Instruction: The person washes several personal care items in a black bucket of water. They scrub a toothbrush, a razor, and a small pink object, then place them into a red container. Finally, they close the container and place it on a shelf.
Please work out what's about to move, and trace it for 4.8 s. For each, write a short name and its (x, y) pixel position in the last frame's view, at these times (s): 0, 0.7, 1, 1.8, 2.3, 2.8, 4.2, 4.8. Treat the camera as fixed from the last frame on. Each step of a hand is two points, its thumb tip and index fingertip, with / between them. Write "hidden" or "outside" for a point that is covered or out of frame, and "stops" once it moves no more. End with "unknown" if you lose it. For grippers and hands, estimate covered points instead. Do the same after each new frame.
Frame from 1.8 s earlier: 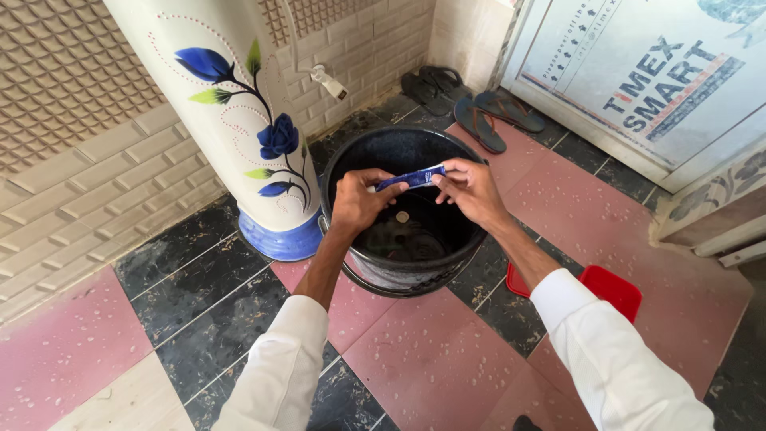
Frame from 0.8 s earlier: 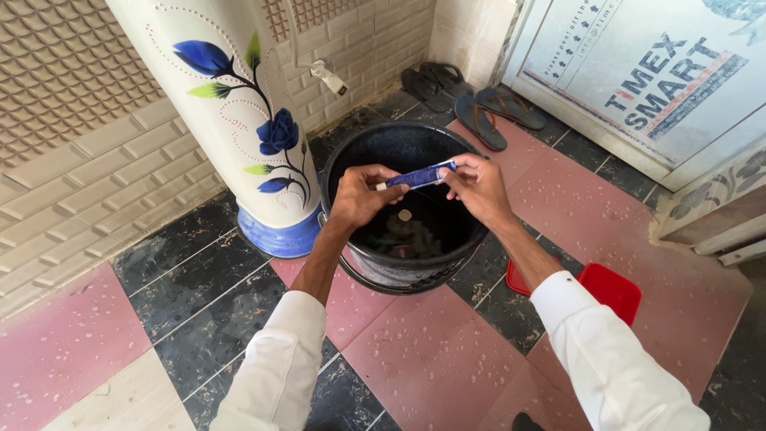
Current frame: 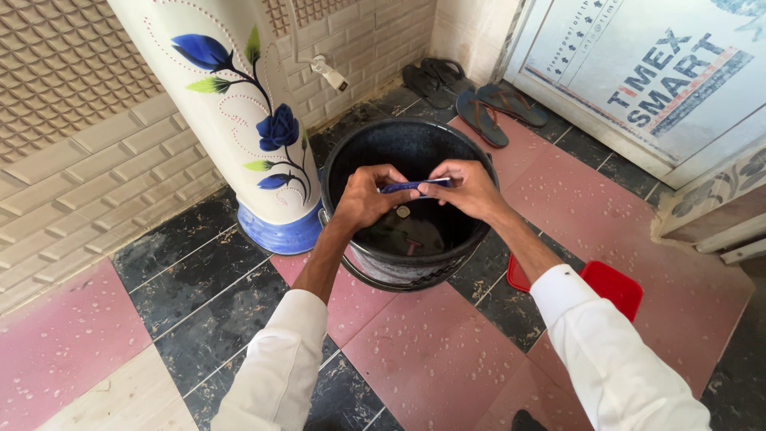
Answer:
blue and white shaving cream tube: (415, 184) (414, 185) (414, 186) (412, 184) (415, 183) (418, 178) (422, 231) (429, 193)
left hand: (413, 196)/(404, 190) (412, 194)/(405, 186) (411, 191)/(409, 183) (415, 182)/(403, 174) (412, 185)/(415, 181) (402, 171)/(405, 179) (409, 240)/(407, 234) (422, 209)/(422, 196)
right hand: (424, 187)/(428, 185) (429, 188)/(427, 181) (431, 186)/(425, 178) (441, 175)/(436, 169) (420, 193)/(421, 194) (439, 171)/(428, 175) (447, 175)/(450, 174) (443, 173)/(447, 170)

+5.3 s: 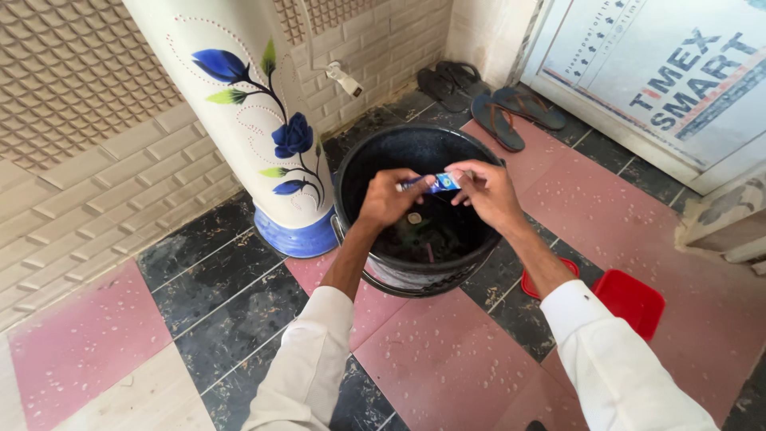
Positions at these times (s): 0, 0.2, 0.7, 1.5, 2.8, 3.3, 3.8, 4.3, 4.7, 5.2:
blue and white shaving cream tube: (432, 183) (434, 182) (431, 181) (432, 177) (434, 183) (432, 178) (443, 164) (441, 173) stops
left hand: (428, 182)/(423, 188) (428, 178)/(433, 174) (434, 188)/(429, 178) (435, 193)/(431, 169) (437, 197)/(436, 174) (435, 193)/(432, 170) (421, 167)/(415, 152) (423, 167)/(407, 166) (417, 168)/(420, 162) (417, 167)/(419, 164)
right hand: (454, 174)/(447, 170) (457, 172)/(448, 167) (457, 177)/(458, 173) (467, 166)/(462, 164) (456, 173)/(457, 175) (462, 169)/(452, 168) (475, 162)/(468, 157) (459, 174)/(461, 170) stops

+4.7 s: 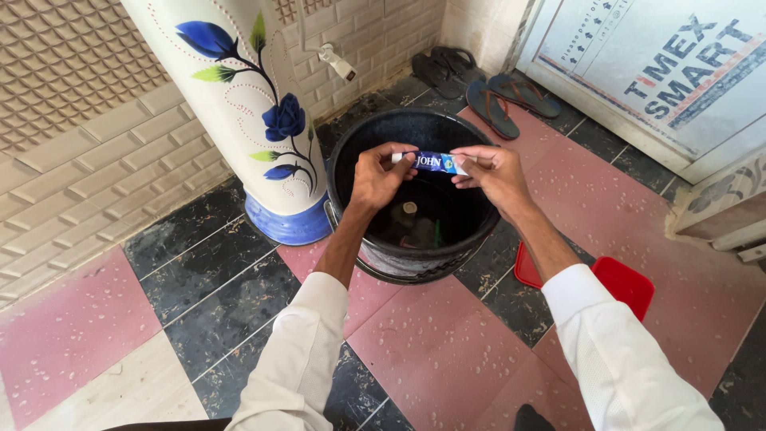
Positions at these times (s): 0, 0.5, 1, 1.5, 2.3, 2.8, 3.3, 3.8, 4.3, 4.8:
blue and white shaving cream tube: (432, 162) (430, 161) (428, 172) (430, 170) (430, 175) (430, 179) (431, 182) (430, 179) stops
left hand: (411, 156)/(414, 150) (412, 155)/(414, 152) (430, 173)/(421, 171) (431, 177)/(422, 169) (424, 176)/(427, 168) (425, 180)/(425, 172) (430, 190)/(422, 182) (429, 189)/(425, 176) (426, 183)/(424, 172) (420, 180)/(425, 170)
right hand: (459, 158)/(454, 152) (456, 161)/(454, 154) (449, 173)/(453, 159) (449, 168)/(448, 162) (444, 175)/(443, 162) (451, 177)/(446, 166) (445, 184)/(442, 166) (446, 183)/(443, 163) (455, 173)/(446, 166) (462, 169)/(453, 162)

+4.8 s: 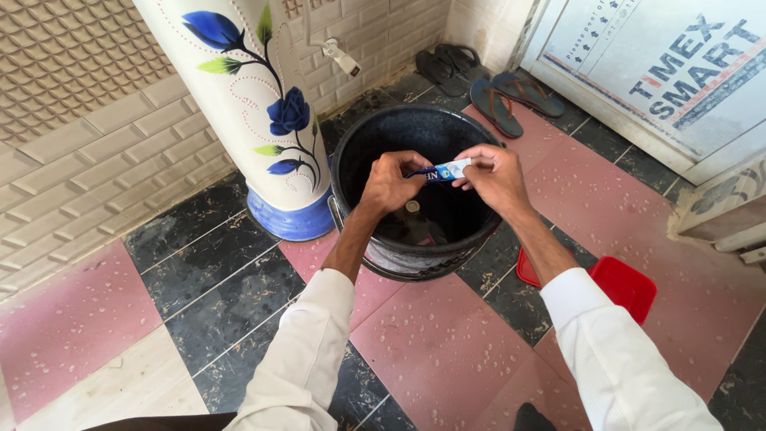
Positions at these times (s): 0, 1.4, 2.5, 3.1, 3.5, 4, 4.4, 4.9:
blue and white shaving cream tube: (436, 172) hidden (442, 176) (443, 171) (444, 170) (481, 155) (579, 180) (618, 261)
left hand: (424, 178)/(428, 168) (424, 226)/(424, 222) (451, 172)/(438, 183) (445, 170)/(434, 172) (432, 176)/(443, 159) (454, 162)/(446, 143) (549, 172)/(541, 151) (609, 252)/(609, 233)
right hand: (465, 167)/(456, 160) (459, 160)/(468, 145) (455, 169)/(454, 157) (454, 164)/(457, 156) (472, 156)/(463, 145) (524, 159)/(522, 150) (622, 196)/(612, 183) (622, 262)/(615, 252)

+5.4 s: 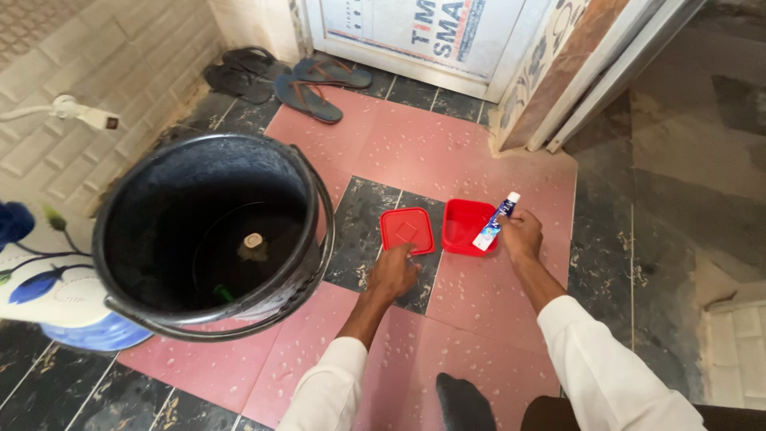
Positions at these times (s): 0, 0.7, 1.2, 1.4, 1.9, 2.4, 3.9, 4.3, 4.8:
blue and white shaving cream tube: (497, 221) (466, 229) (502, 221) (495, 232) (494, 240) (469, 220) (457, 233) (457, 236) (454, 242)
red plastic container: (470, 227) (465, 211) (474, 193) (466, 204) (467, 216) (484, 195) (466, 241) stops
red square lid: (406, 231) (404, 238) (392, 218) (400, 238) (391, 242) (395, 237) (395, 234) (397, 233) (403, 233)
left hand: (417, 267)/(412, 245) (390, 271)/(400, 255) (373, 225)/(368, 218) (378, 240)/(376, 235) (369, 244)/(367, 236) (374, 239)/(372, 234) (374, 238)/(371, 232) (374, 238)/(372, 233) (379, 239)/(378, 234)
right hand: (500, 217)/(504, 219) (464, 237)/(461, 226) (505, 207)/(503, 208) (497, 220)/(495, 220) (496, 223)/(492, 223) (469, 225)/(466, 211) (456, 223)/(463, 224) (457, 226)/(463, 225) (456, 236)/(469, 237)

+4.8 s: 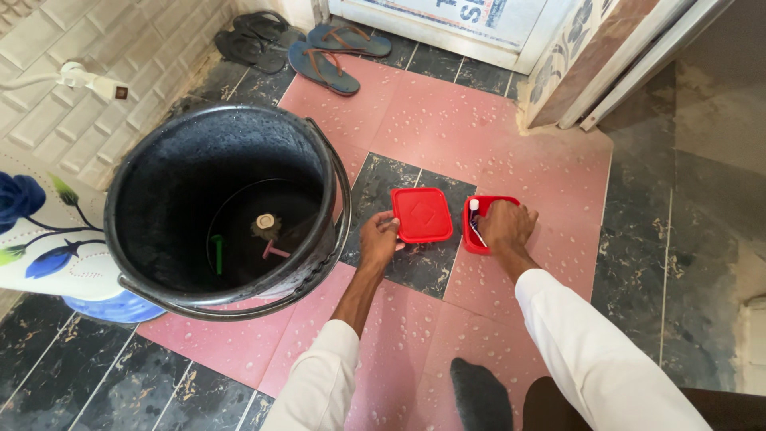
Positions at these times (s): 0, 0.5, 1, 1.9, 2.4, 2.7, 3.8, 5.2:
blue and white shaving cream tube: (476, 226) (477, 227) (470, 230) (451, 238) stops
red square lid: (421, 214) (411, 230) stops
beige shaving brush: (266, 223) (266, 223) (266, 223) (266, 223) hidden hidden (255, 189) (263, 186)
left hand: (396, 221)/(395, 214) (391, 236)/(388, 228) (418, 214)/(416, 188) (250, 221)/(232, 181) (254, 238)/(254, 228) (270, 226)/(269, 218) (238, 187)/(240, 178) (239, 187)/(240, 185)
right hand: (477, 220)/(492, 222) (484, 208)/(491, 211) (456, 179)/(459, 160) (253, 199)/(229, 150) (279, 205)/(259, 162) (282, 203)/(267, 163) (255, 238)/(255, 170) (273, 204)/(264, 186)

